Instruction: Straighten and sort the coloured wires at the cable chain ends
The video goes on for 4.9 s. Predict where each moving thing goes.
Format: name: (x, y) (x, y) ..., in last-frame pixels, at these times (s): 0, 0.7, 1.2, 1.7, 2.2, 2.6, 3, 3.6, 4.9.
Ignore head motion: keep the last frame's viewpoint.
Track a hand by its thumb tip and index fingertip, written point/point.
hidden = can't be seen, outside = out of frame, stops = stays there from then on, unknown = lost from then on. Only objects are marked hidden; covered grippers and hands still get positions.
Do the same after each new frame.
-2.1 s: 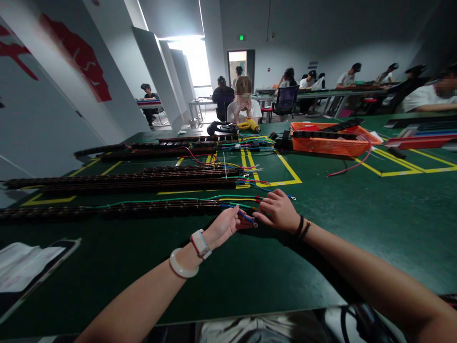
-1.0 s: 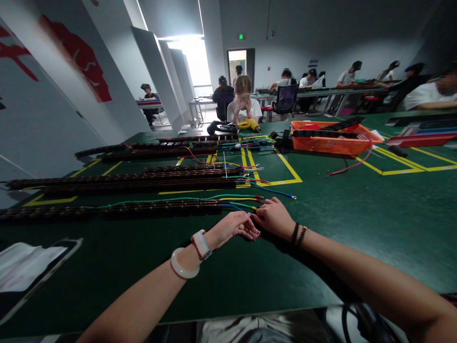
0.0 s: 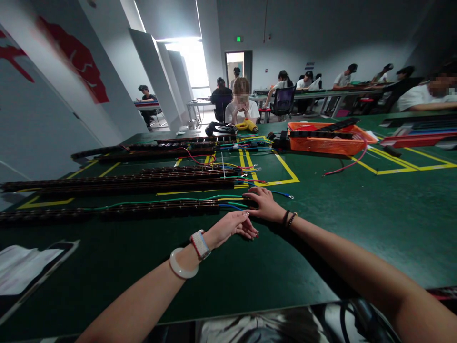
left hand: (250, 214)/(253, 226) (251, 213)/(252, 226) (241, 206)/(248, 209) (241, 207)/(248, 207) stops
right hand: (244, 211)/(244, 197) (243, 210)/(244, 205) (243, 205)/(245, 204) (243, 205)/(246, 205) (243, 206)/(246, 205) (245, 206)/(247, 206) (244, 213)/(240, 210) (247, 204)/(251, 212) (260, 232)/(262, 222)

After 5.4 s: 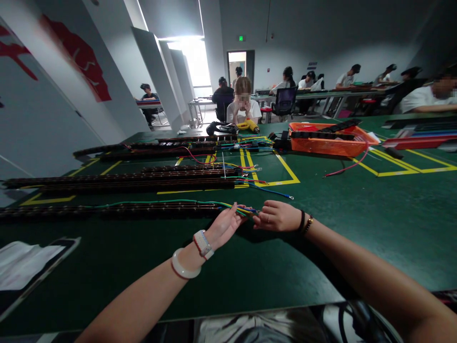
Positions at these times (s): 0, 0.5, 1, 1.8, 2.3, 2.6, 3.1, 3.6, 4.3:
right hand: (259, 228)/(254, 224) (257, 202)/(259, 203) (255, 195)/(257, 195) (255, 235)/(263, 226) (257, 199)/(267, 205) (255, 199)/(264, 206) (256, 201)/(266, 208) (252, 228)/(260, 224) (253, 207)/(260, 210)

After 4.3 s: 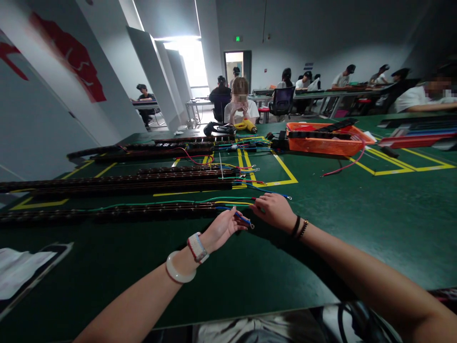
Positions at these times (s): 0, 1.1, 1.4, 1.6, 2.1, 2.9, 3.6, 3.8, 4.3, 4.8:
long black cable chain with coloured wires: (125, 211) (123, 212) (123, 211) (124, 211) (135, 213) stops
left hand: (237, 208)/(243, 214) (240, 208)/(249, 220) (249, 216)/(255, 236) (249, 216)/(253, 238) (244, 211)/(250, 230) (245, 212)/(252, 227) (243, 213)/(252, 226) (243, 212)/(251, 226) (244, 212)/(250, 227) (244, 211)/(252, 230)
right hand: (251, 208)/(258, 211) (249, 218)/(257, 220) (250, 224)/(256, 226) (250, 230)/(256, 230) (260, 200)/(269, 192) (256, 219)/(267, 204) (256, 226)/(267, 208) (257, 226)/(267, 209) (257, 227)/(267, 209) (264, 230)/(271, 213)

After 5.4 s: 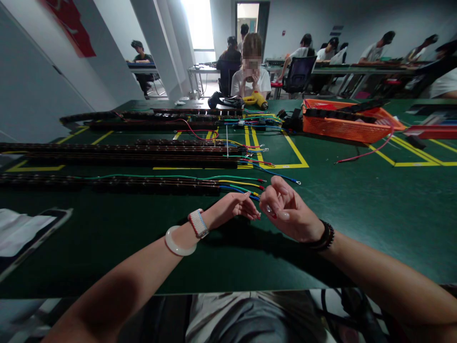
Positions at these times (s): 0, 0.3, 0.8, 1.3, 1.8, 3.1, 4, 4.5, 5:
right hand: (279, 216)/(286, 197) (282, 217)/(286, 198) (283, 219)/(286, 200) (283, 221)/(286, 202) (284, 222)/(285, 202) (301, 234)/(293, 203) (306, 247)/(298, 207) stops

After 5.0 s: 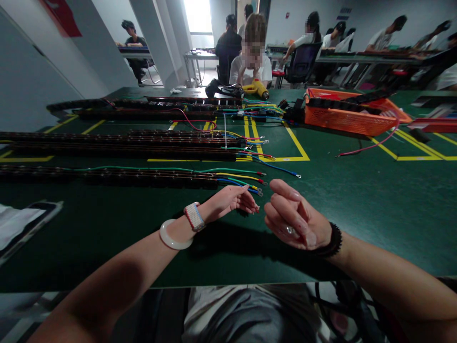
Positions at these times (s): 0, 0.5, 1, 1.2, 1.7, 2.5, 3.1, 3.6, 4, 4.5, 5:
long black cable chain with coloured wires: (125, 176) (125, 176) (125, 176) (125, 176) (102, 174) (83, 168) (82, 173) (102, 158) (96, 148) (111, 141) (86, 144)
left hand: (251, 185)/(254, 203) (251, 185)/(254, 203) (249, 186)/(254, 204) (249, 185)/(255, 204) (250, 186)/(255, 207) (250, 185)/(255, 201) (145, 170)/(128, 167) (158, 157)/(148, 155) (160, 147)/(153, 146) (169, 149)/(156, 146) (169, 151)/(156, 146)
right hand: (311, 247)/(297, 204) (310, 247)/(295, 204) (264, 189)/(274, 178) (259, 179)/(262, 169) (242, 188)/(241, 173) (235, 166)/(242, 166) (217, 172)/(228, 164) (223, 167)/(235, 168) (224, 157)/(235, 158) (228, 124)/(233, 122) (222, 110)/(223, 104)

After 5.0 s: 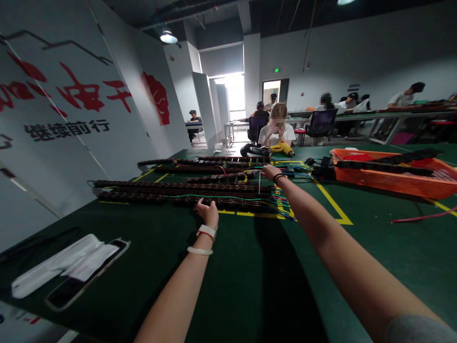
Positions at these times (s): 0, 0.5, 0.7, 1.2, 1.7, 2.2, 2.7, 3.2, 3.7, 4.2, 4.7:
short black cable chain with coloured wires: (236, 171) (221, 161) (230, 165) (227, 201) (211, 237) stops
left hand: (213, 203)/(203, 198) (211, 181)/(228, 178) (214, 174)/(234, 165) (214, 198)/(223, 198) (219, 250)/(223, 242) (292, 293)/(306, 293) (289, 252)/(306, 263) (283, 252)/(284, 253) (284, 249)/(288, 251) (285, 249)/(294, 251) (283, 246)/(291, 254)
right hand: (257, 171)/(258, 166) (241, 140)/(246, 138) (246, 147)/(252, 144) (285, 207)/(292, 204) (275, 247)/(278, 251) (275, 256)/(283, 260) (279, 254)/(286, 259) (282, 259)/(278, 256) (288, 272)/(277, 254) (301, 283)/(297, 272) (299, 261)/(296, 255)

